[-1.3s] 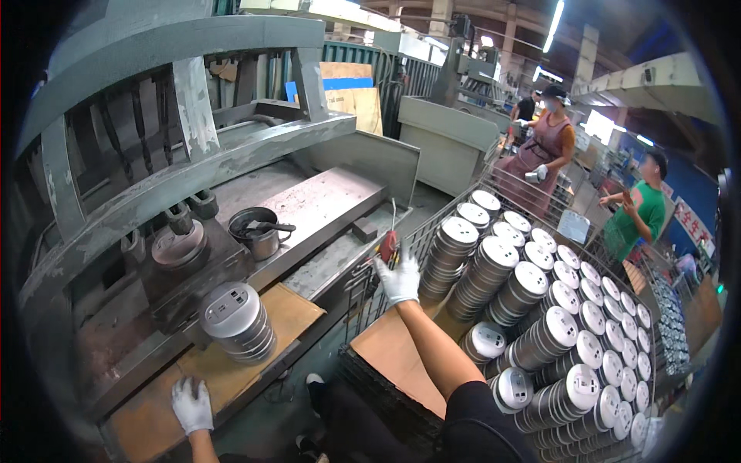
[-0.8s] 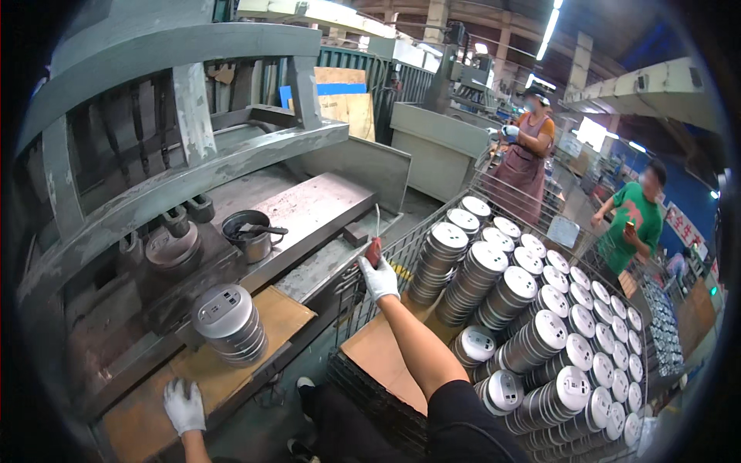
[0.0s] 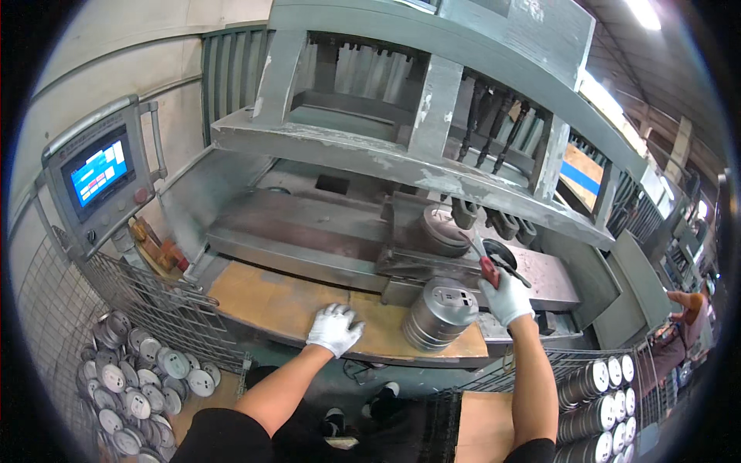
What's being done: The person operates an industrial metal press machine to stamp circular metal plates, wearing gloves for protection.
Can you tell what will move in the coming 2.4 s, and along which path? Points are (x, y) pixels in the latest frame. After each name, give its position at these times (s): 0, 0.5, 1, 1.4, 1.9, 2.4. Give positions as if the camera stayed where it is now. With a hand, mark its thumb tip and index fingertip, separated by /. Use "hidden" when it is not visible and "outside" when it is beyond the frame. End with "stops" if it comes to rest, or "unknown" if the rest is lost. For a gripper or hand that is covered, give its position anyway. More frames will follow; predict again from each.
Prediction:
red air blow gun: (489, 270) (481, 258) (584, 340) (567, 345) stops
round stamped metal plate: (447, 225) (447, 225) (447, 225) (437, 217) (440, 220) (459, 298)
left hand: (361, 326)/(352, 316) (361, 328)/(351, 318) (411, 280)/(400, 248) (444, 240)/(425, 205) (444, 231)/(431, 216) (461, 322)/(443, 270)
right hand: (482, 281)/(492, 276) (474, 266)/(486, 267) (563, 333)/(567, 336) (531, 343)/(556, 330) (508, 372)/(530, 357) (470, 335)/(476, 326)

